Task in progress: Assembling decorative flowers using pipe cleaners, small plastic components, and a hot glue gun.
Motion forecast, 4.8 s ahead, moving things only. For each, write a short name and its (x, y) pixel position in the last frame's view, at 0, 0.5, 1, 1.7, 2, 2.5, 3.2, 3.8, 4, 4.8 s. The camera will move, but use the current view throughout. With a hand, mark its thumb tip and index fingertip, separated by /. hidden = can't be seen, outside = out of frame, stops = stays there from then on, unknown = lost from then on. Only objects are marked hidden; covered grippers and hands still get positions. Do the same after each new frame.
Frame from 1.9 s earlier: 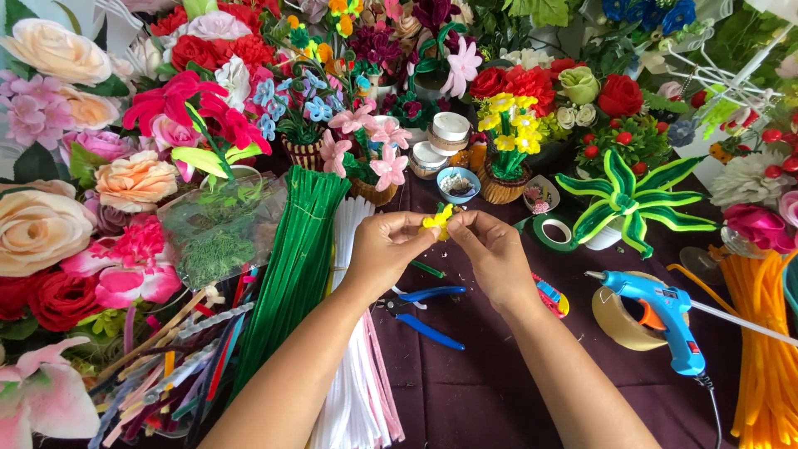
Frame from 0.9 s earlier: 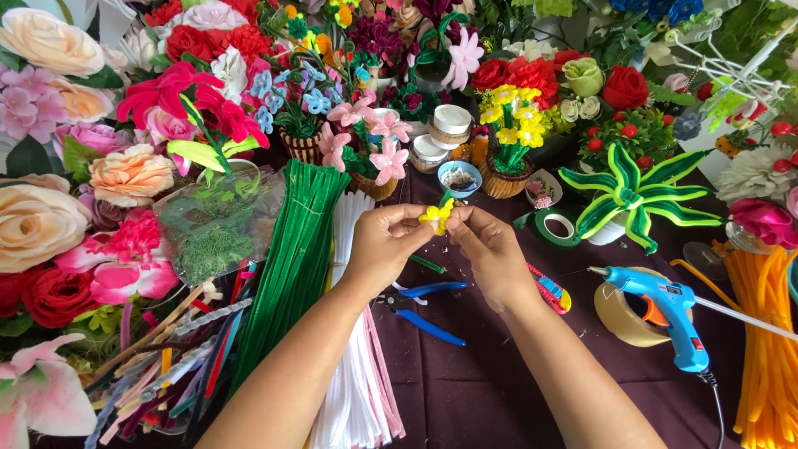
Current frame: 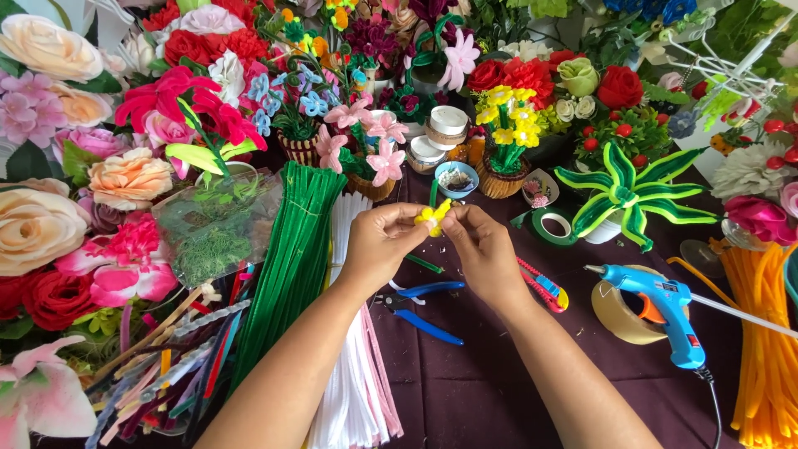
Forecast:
yellow pipe cleaner flower with green stem: (433, 217) (433, 213) (434, 215) (432, 215) (436, 216) (435, 221) (445, 224) stops
left hand: (432, 226)/(433, 210) (434, 224)/(432, 208) (434, 227)/(432, 209) (432, 223)/(428, 207) (433, 227)/(430, 212) (426, 224)/(423, 213) (432, 237)/(442, 247) (438, 234)/(441, 243) (439, 233)/(442, 243) (440, 239)/(438, 251)
right hand: (439, 216)/(436, 227) (429, 221)/(430, 227) (439, 217)/(437, 227) (435, 222)/(436, 227) (436, 218)/(435, 226) (415, 256)/(447, 203) (431, 235)/(439, 213) (442, 250)/(439, 235) (438, 251)/(433, 234) (443, 255)/(439, 239)

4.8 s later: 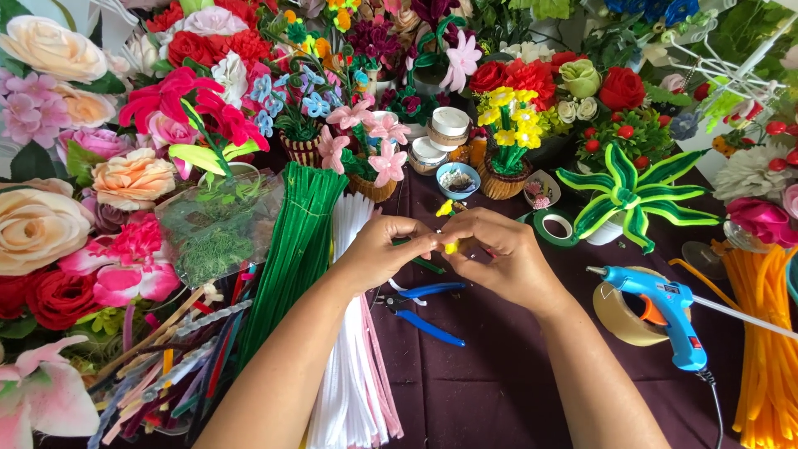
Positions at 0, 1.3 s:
right hand: (445, 255)/(441, 240) (438, 260)/(437, 220)

